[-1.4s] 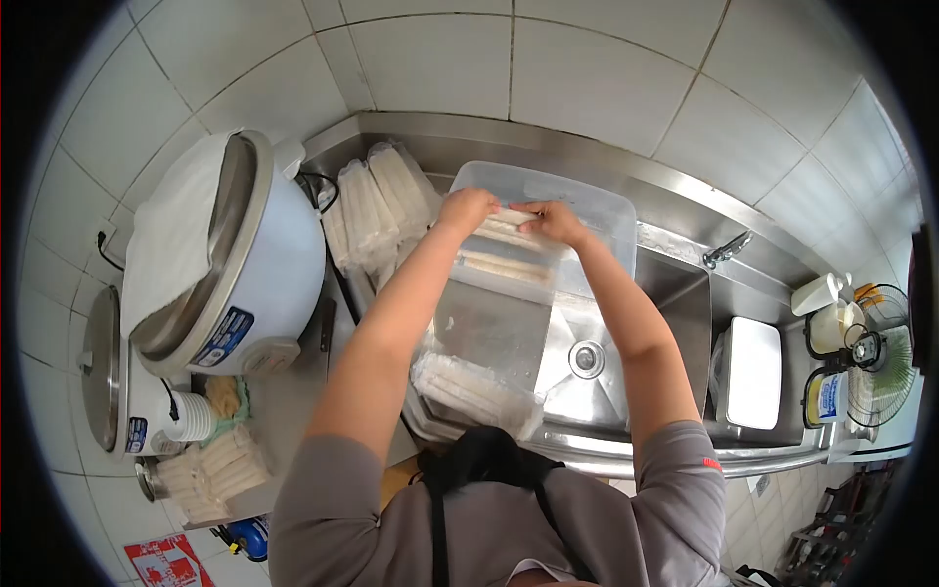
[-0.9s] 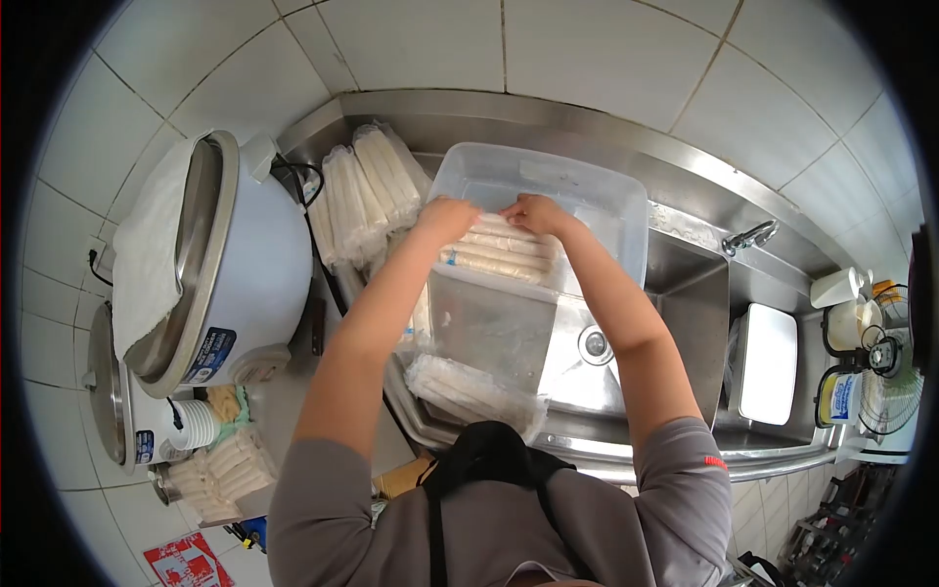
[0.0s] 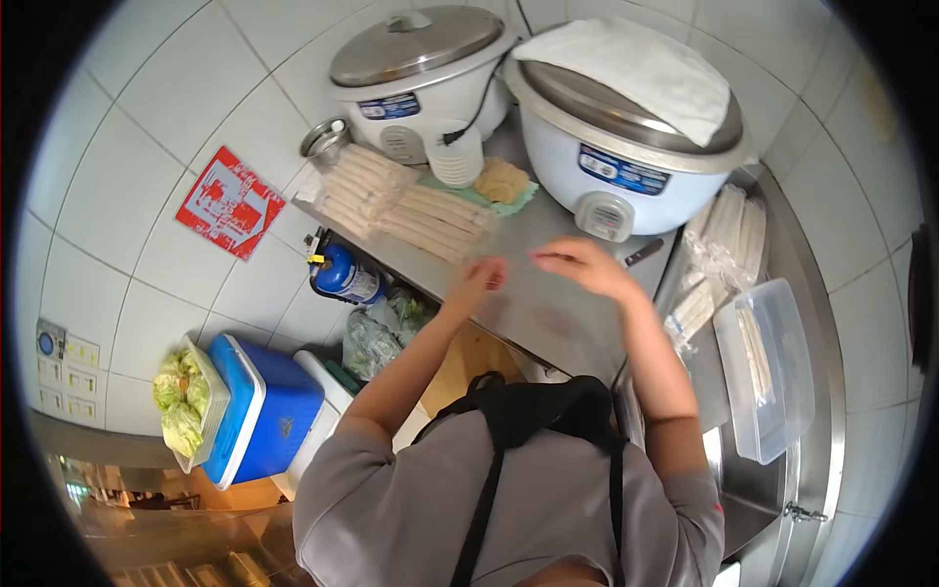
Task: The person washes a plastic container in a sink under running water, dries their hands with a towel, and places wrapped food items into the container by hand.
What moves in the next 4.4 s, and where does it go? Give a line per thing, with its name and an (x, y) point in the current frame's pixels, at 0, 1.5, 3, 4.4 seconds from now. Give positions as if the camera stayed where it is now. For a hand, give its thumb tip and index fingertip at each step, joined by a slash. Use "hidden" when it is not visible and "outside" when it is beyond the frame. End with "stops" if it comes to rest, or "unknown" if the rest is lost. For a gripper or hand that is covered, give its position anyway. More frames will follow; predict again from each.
plastic-wrapped pack of spring rolls: (428, 233) (409, 280) (762, 334) (761, 342)
left hand: (493, 264)/(502, 263) (388, 267)/(409, 267) (652, 342)/(652, 334) (748, 359)/(755, 344)
right hand: (545, 266)/(536, 253) (421, 246)/(434, 240) (771, 329)/(771, 325) (780, 370)/(775, 378)

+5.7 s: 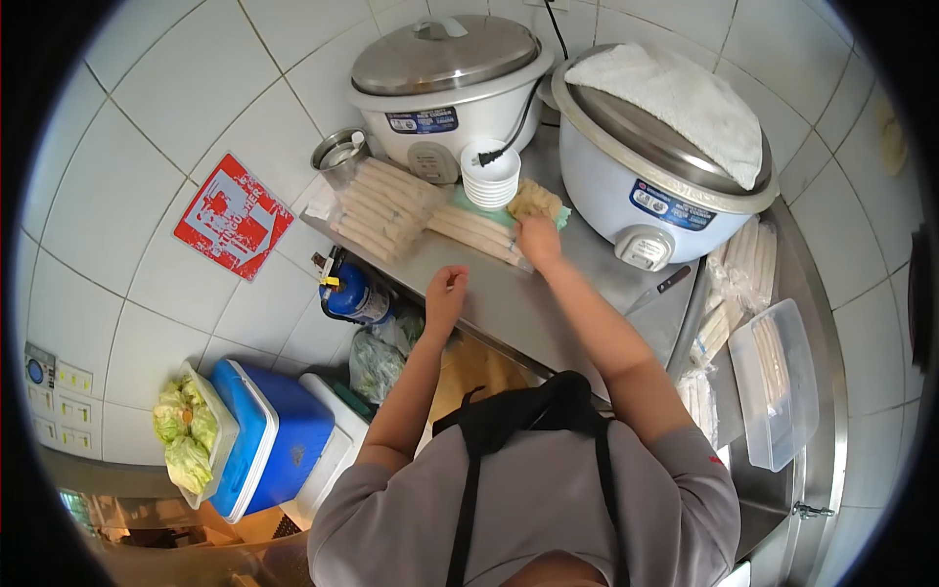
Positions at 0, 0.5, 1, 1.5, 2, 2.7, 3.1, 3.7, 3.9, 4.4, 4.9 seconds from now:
plastic-wrapped pack of spring rolls: (478, 233) (489, 246) (493, 249) (704, 361) (761, 363) stops
plastic-wrapped pack of spring rolls: (398, 191) (398, 191) (398, 191) (398, 191) (398, 191) (398, 191) (398, 191) (398, 191) (392, 188) (414, 222) (537, 273)
left hand: (463, 276)/(464, 269) (468, 247)/(479, 216) (470, 258)/(485, 223) (695, 361)/(720, 324) (711, 354)/(725, 335) (460, 260)/(459, 248) (374, 213)/(373, 211) (367, 223)/(367, 220) (367, 227)/(372, 224) (396, 229)/(420, 228) (529, 265)/(550, 261)
right hand: (516, 227)/(519, 220) (505, 236)/(511, 232) (495, 266)/(505, 236) (736, 395)/(740, 366) (768, 389)/(780, 373) (782, 361)/(787, 354) (745, 291)/(742, 272) (400, 214)/(411, 175) (401, 212)/(405, 180) (427, 261)/(436, 229) (555, 257)/(567, 247)

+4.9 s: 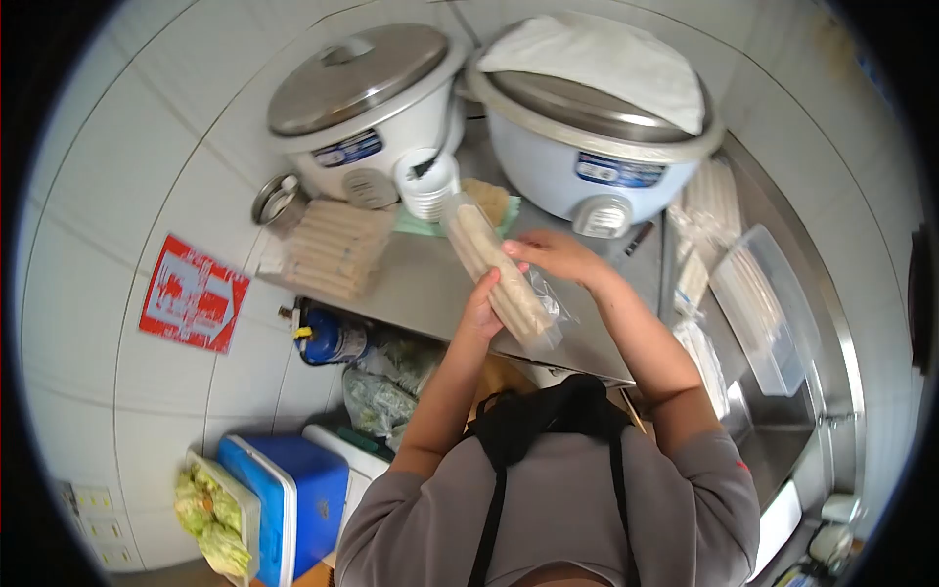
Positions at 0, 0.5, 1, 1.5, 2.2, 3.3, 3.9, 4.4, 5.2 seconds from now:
plastic-wrapped pack of spring rolls: (500, 273) (742, 291) (781, 345) (771, 342) (777, 335) (795, 332) (787, 339) (783, 342) (779, 341)
left hand: (490, 268)/(510, 257) (721, 311)/(711, 285) (747, 328)/(757, 299) (748, 327)/(760, 305) (745, 324)/(761, 305) (760, 289)/(754, 287) (758, 304)/(754, 300) (757, 306)/(749, 303) (751, 306)/(750, 295)
right hand: (514, 254)/(523, 240) (748, 290)/(755, 278) (791, 330)/(790, 338) (766, 352)/(767, 350) (772, 308)/(775, 309) (745, 309)/(747, 290) (800, 335)/(799, 336) (788, 348)/(788, 352) (776, 353)/(777, 365)

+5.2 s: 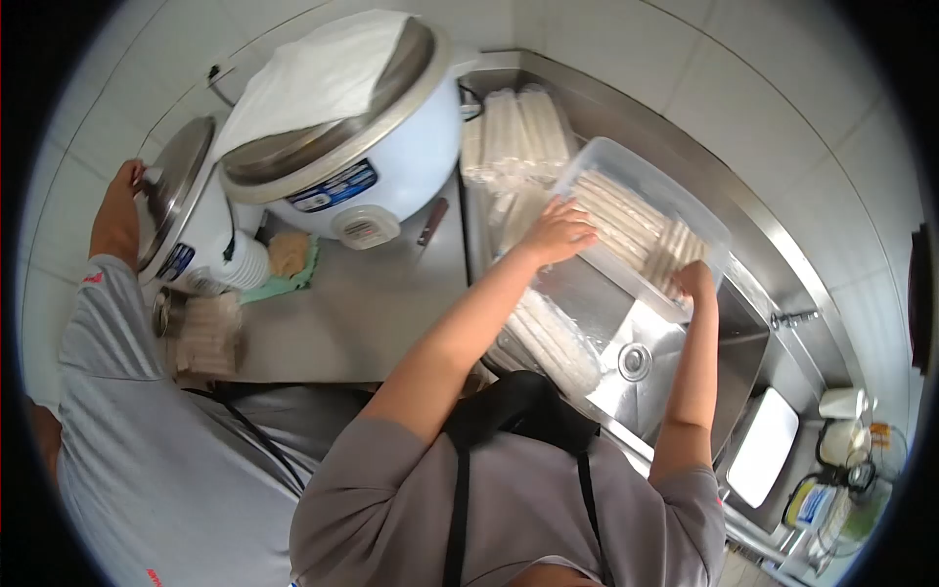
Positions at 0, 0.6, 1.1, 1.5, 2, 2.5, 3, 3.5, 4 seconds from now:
chrome faucet with curved spout: (792, 318) (792, 318) (792, 318) (792, 318) (792, 318) (792, 318) (792, 318) (792, 318) (779, 291)
left hand: (593, 241)/(593, 228) (540, 365)/(548, 357) (515, 480)/(520, 474) (545, 492)/(548, 483) (673, 481)/(665, 471) (678, 483)/(664, 467) (659, 476)/(649, 460) (668, 477)/(654, 459) (664, 476)/(642, 445)
right hand: (676, 273)/(682, 286) (785, 403)/(793, 394) (798, 523)/(806, 511) (796, 507)/(804, 495) unknown

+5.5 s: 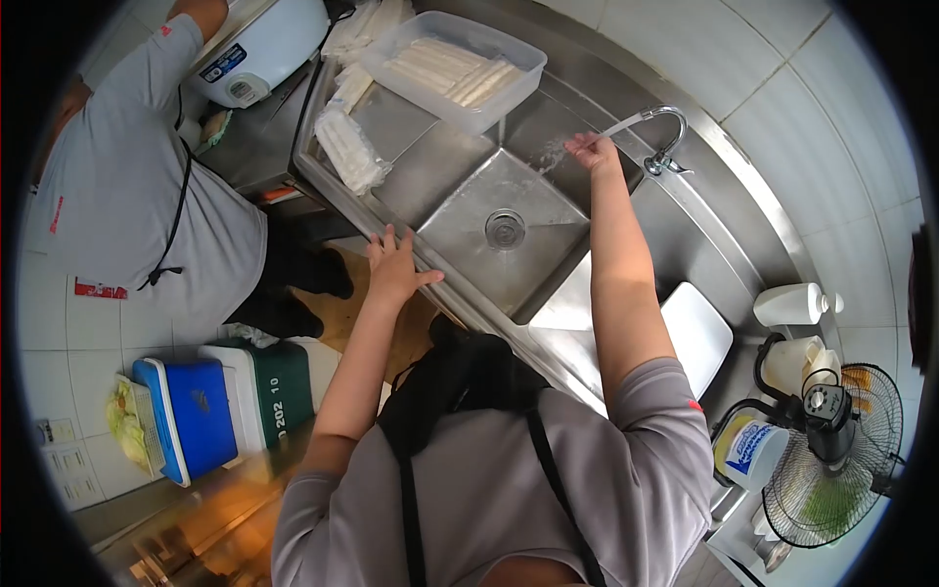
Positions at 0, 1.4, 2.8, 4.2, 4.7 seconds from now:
right hand: (587, 133)/(582, 132) (595, 125)/(590, 125) (654, 102)/(648, 103) (612, 163)/(602, 171) (630, 165)/(613, 152)

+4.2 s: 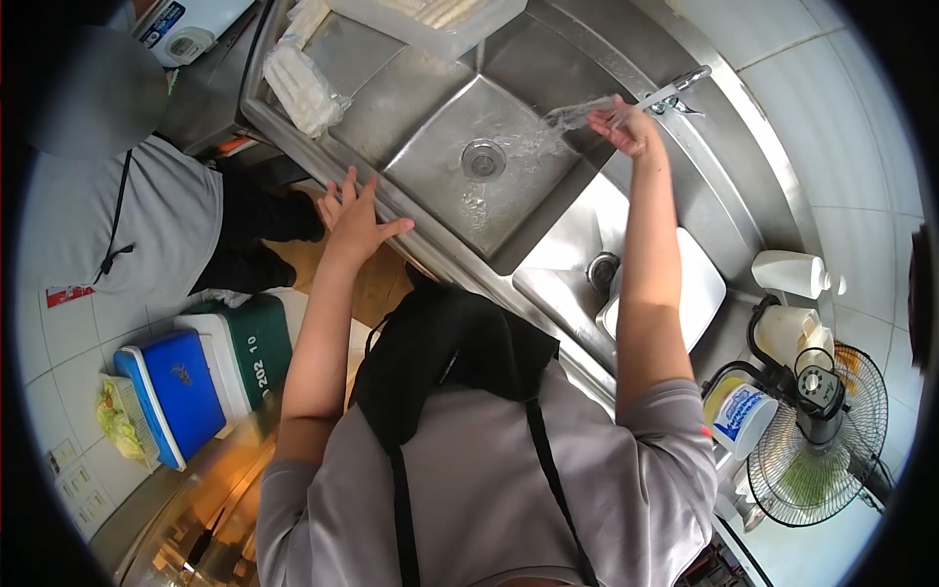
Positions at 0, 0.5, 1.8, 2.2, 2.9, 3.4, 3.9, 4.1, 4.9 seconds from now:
right hand: (612, 96)/(599, 104) (633, 101)/(612, 84) (488, 132)/(478, 134) (610, 134)/(606, 128) (630, 138)/(625, 129) (700, 106)/(701, 100) (765, 89)/(751, 78) (640, 125)/(611, 105) (419, 108)/(437, 92)

